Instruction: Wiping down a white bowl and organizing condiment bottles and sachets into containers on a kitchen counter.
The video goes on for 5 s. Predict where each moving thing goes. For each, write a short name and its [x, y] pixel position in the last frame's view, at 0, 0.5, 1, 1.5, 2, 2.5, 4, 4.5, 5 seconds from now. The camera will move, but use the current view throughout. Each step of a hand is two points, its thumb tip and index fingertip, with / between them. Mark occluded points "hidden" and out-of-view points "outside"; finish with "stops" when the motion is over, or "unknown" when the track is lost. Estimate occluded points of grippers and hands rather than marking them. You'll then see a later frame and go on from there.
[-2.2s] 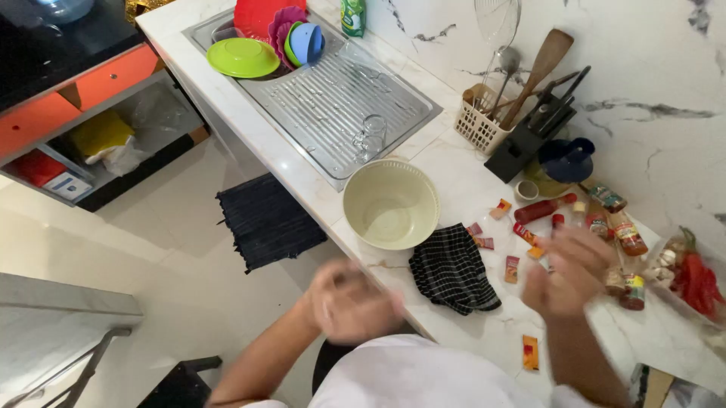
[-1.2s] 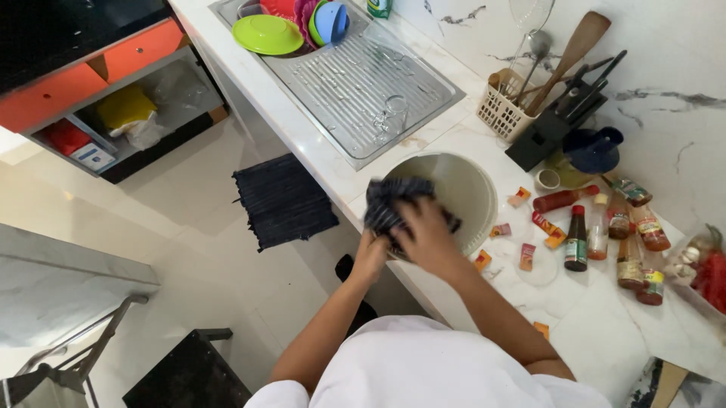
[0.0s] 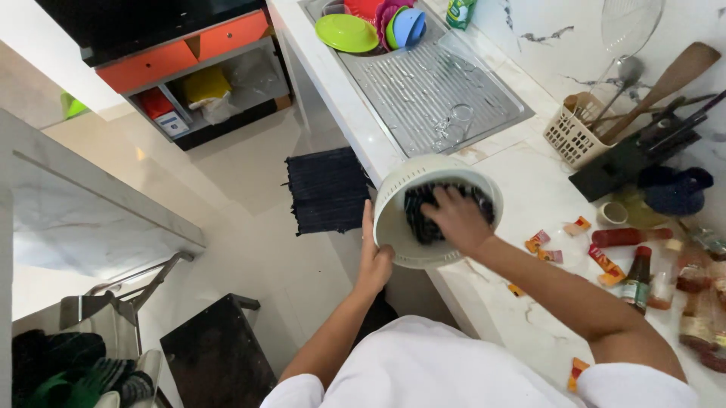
white plastic bowl: [436, 211] [425, 216] [407, 199] [397, 228] [413, 213] [392, 223] [320, 213] [203, 285] [123, 395]
black checked cloth: [445, 211] [425, 185] [383, 231] [425, 239] [461, 200] [415, 182] [373, 240] [336, 230] [233, 235]
left hand: [388, 251]/[369, 203] [383, 248]/[367, 205] [363, 234]/[356, 196] [380, 230]/[337, 188] [394, 211]/[387, 226] [381, 220]/[380, 235] [294, 237]/[318, 230] [203, 314]/[220, 278] [172, 371]/[207, 369]
right hand: [440, 232]/[419, 213] [415, 195]/[401, 181] [396, 254]/[387, 223] [438, 261]/[430, 241] [452, 223]/[469, 203] [410, 212]/[414, 192] [368, 271]/[363, 260] [330, 263]/[334, 241] [228, 228]/[208, 223]

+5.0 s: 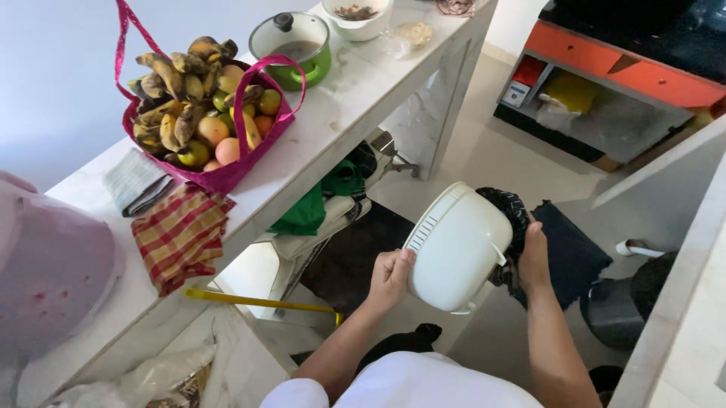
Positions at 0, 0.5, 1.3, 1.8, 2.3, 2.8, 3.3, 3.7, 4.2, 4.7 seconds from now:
white plastic bowl: [458, 248] [443, 290] [601, 343] [617, 300] [631, 316] [594, 352] [614, 321] [656, 314] [646, 388] [639, 386]
black checked cloth: [508, 224] [470, 252] [678, 358] [679, 363] [677, 398] [692, 371] [672, 369] [716, 406] outside outside
left hand: [400, 247]/[408, 269] [428, 266]/[429, 283] [583, 326]/[578, 344] [560, 278]/[587, 295] [539, 275]/[564, 288] [599, 330]/[579, 344] [596, 319]/[587, 334] [560, 271]/[586, 274] [574, 304]/[569, 328] [582, 302]/[583, 320]
right hand: [542, 225]/[517, 203] [451, 266]/[467, 266] [650, 348]/[678, 336] [624, 363]/[653, 353] outside [647, 370]/[659, 358] [628, 365]/[651, 355] outside outside outside

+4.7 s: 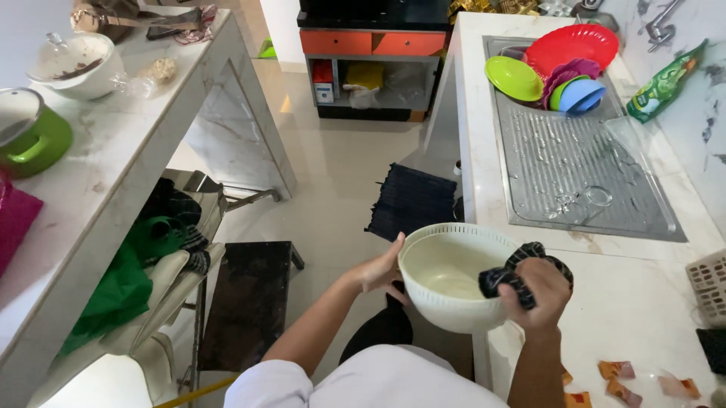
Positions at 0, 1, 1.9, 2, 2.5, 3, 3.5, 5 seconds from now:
white plastic bowl: [456, 277] [456, 261] [424, 262] [421, 261] [454, 276] [437, 275] [436, 275] [409, 242]
black checked cloth: [522, 275] [425, 276] [389, 273] [389, 273] [415, 274] [401, 280] [401, 280] [419, 250]
left hand: [401, 233]/[420, 246] [407, 256]/[406, 227] [376, 258]/[373, 232] [372, 257]/[368, 232] [401, 261]/[401, 237] [386, 264]/[386, 242] [388, 263]/[389, 242] [362, 239]/[362, 212]
right hand: [528, 266]/[527, 263] [427, 295]/[431, 275] [408, 304]/[399, 275] [412, 300]/[399, 275] [418, 304]/[409, 266] [409, 310]/[395, 276] [410, 312]/[398, 278] [426, 283]/[411, 266]

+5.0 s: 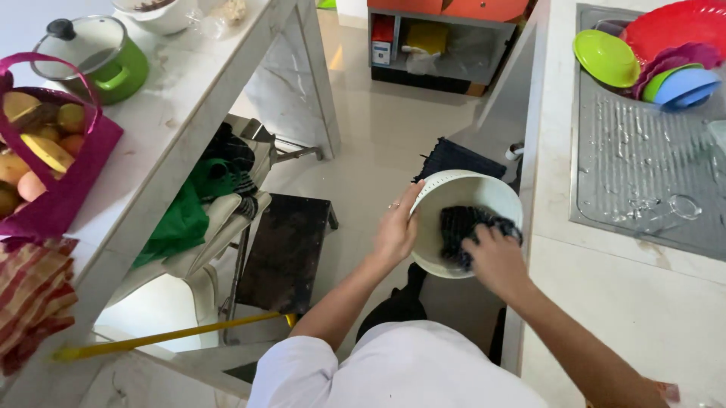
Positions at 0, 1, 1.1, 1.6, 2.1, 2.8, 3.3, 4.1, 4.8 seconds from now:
white plastic bowl: [465, 221] [456, 224] [470, 230] [464, 270] [458, 244] [477, 271] [485, 214] [484, 216] [449, 245]
black checked cloth: [470, 231] [440, 256] [449, 259] [551, 223] [484, 237] [510, 230] [522, 214] [525, 245] [492, 225]
left hand: [416, 210]/[420, 182] [413, 210]/[415, 187] [416, 209]/[416, 186] [457, 239]/[436, 238] [448, 235]/[443, 248] [464, 242]/[453, 257] [465, 215]/[455, 234] [435, 212]/[449, 220] [432, 226]/[436, 243]
right hand: [471, 266]/[457, 246] [446, 287]/[434, 274] [461, 289]/[446, 273] [529, 258]/[539, 242] [482, 243]/[497, 226] [516, 245]/[530, 231] [499, 232]/[516, 219] [534, 240]/[547, 220] [452, 239]/[458, 214]

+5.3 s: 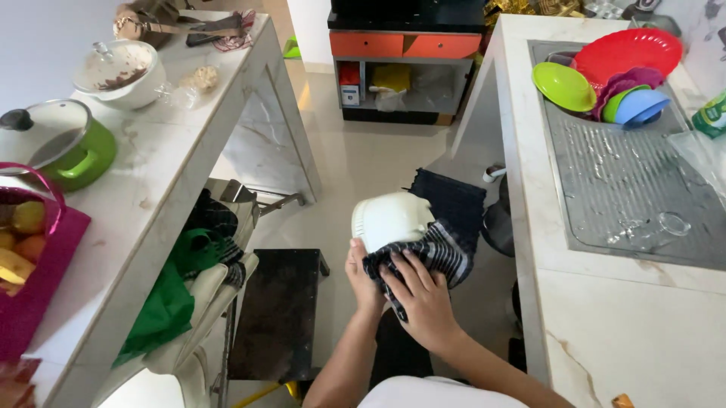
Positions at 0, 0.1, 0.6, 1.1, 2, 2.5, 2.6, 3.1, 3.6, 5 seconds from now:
white plastic bowl: [392, 229] [383, 224] [411, 235] [469, 281] [524, 308] [541, 301] [544, 303] [564, 330] [578, 353] [603, 344]
black checked cloth: [429, 256] [419, 256] [468, 215] [503, 308] [477, 310] [620, 350] [690, 352] [669, 336] stops
dark sauce bottle with red cap: outside outside outside outside outside outside outside outside outside [608, 313]
left hand: [362, 243]/[379, 251] [340, 239]/[361, 240] [345, 238]/[370, 227] [415, 234]/[436, 250] [476, 284]/[495, 257] [503, 281]/[516, 260] [506, 281]/[516, 261] [526, 303]/[534, 284] [537, 318]/[538, 303] [603, 329]/[618, 307]
right hand: [393, 290]/[391, 264] [388, 292]/[385, 271] [489, 222]/[476, 227] [540, 292]/[540, 280] [486, 323]/[496, 303] [647, 342]/[652, 336] [712, 353]/outside outside outside outside

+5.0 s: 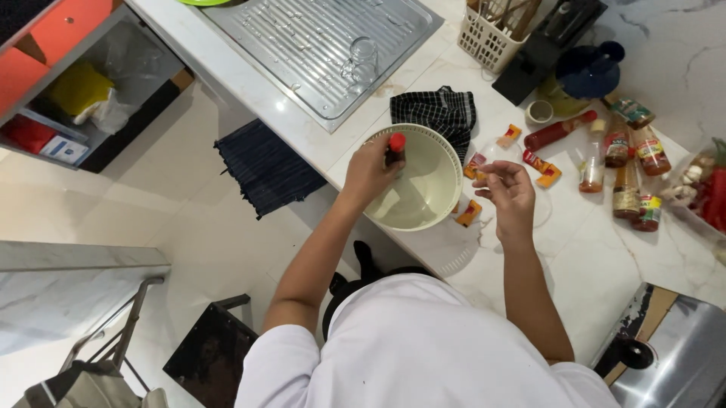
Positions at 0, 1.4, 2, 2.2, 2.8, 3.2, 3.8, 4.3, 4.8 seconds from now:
clear bottle with yellow cap: [592, 158] [539, 145] [420, 154] [418, 150] [428, 149] stops
amber bottle with pointed red cap: [626, 188] [626, 188] [626, 188] [626, 188] [649, 192] [616, 190] [579, 148] [429, 152] [395, 168]
left hand: [403, 165]/[396, 140] [359, 174]/[355, 162] [355, 180]/[354, 172] [356, 180]/[356, 174] [350, 182]/[352, 175] [350, 183]/[354, 178] [318, 209]/[320, 206] [271, 253]/[273, 251] [277, 250]/[278, 247]
right hand: [489, 176]/[494, 164] [505, 159]/[526, 138] [409, 170]/[418, 149] [411, 168]/[423, 138] [614, 169]/[631, 159] [597, 206]/[609, 198] [584, 178]/[569, 147] [420, 166]/[430, 142] [388, 177]/[401, 161]

